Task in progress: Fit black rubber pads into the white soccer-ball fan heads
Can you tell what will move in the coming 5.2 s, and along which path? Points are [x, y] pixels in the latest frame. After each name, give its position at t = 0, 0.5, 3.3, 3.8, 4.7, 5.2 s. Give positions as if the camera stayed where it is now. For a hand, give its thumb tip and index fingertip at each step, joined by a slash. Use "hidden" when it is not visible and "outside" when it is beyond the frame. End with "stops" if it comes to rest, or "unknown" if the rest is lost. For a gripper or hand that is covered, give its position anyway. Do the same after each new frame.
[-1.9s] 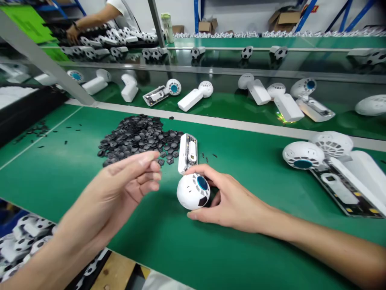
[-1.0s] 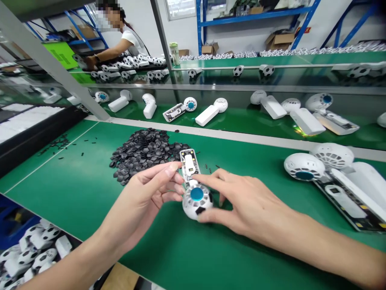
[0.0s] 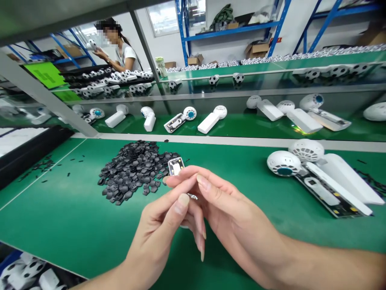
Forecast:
white soccer-ball fan with open handle: [183, 192] [183, 192] [183, 192] [183, 192] [184, 196] [167, 238]
right hand: [192, 174]/[171, 181] [197, 172]/[184, 190] [216, 157]/[227, 139] [217, 179]/[203, 164] [217, 175]/[205, 172] [211, 183]/[208, 186]

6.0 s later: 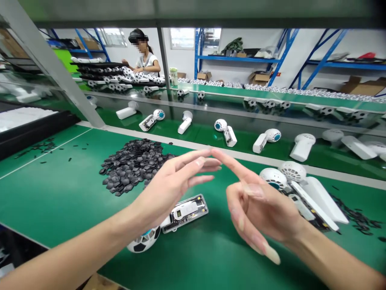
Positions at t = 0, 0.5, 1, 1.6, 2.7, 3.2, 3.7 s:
small black rubber pad: hidden hidden hidden [174, 177] hidden hidden [191, 181]
left hand: [208, 157]/[217, 153] [210, 153]/[224, 150] [77, 177]/[66, 181] [57, 223]/[79, 201] outside/[109, 235] outside/[112, 233] unknown
right hand: [236, 188]/[207, 151] [218, 204]/[200, 155] [195, 177]/[208, 191] [177, 178]/[177, 179] unknown

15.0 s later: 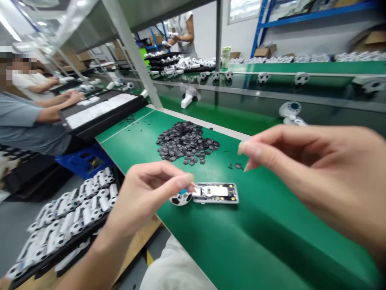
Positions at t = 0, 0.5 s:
white soccer-ball fan with open handle: [202, 193] [194, 186]
left hand: [191, 173]/[189, 186] [183, 195]/[187, 173]
right hand: [242, 142]/[249, 167] [251, 167]/[247, 166]

